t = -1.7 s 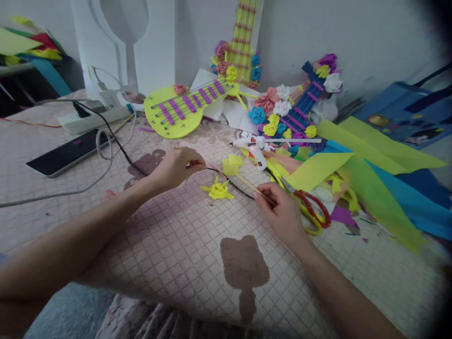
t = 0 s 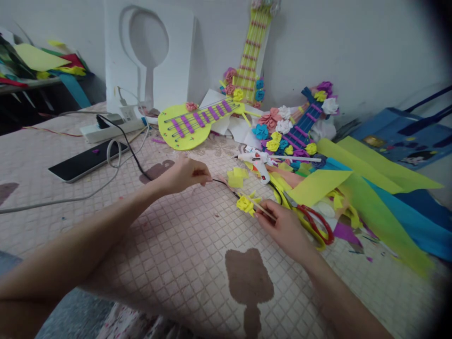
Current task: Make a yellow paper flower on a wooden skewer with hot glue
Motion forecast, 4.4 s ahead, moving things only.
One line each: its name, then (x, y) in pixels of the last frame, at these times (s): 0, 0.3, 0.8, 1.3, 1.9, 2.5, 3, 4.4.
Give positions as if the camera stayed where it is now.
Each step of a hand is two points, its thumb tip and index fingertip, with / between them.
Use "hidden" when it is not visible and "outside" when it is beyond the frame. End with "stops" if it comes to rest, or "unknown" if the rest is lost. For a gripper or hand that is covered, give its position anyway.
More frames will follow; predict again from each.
wooden skewer: (261, 209) (262, 210) (261, 209) (261, 210) (261, 211) (261, 210) (262, 209) (239, 226)
yellow paper flower with loose petals: (246, 204) (246, 206) (246, 205) (246, 205) (247, 206) (247, 205) (247, 205) (230, 220)
left hand: (208, 178)/(208, 180) (191, 208)/(193, 208) (201, 208)/(199, 211) (225, 207)/(228, 209) (225, 184)/(226, 186) (218, 185)/(219, 189) (232, 206)/(233, 207) (214, 172)/(213, 175)
right hand: (259, 215)/(261, 219) (258, 215)/(262, 220) (258, 216)/(261, 219) (260, 216)/(262, 220) (259, 216)/(263, 220) (259, 216)/(262, 220) (259, 216)/(263, 220) (248, 231)/(244, 232)

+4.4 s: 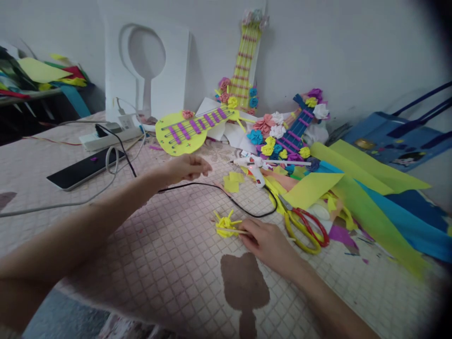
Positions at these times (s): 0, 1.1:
left hand: (209, 177)/(209, 180) (187, 139)/(177, 144)

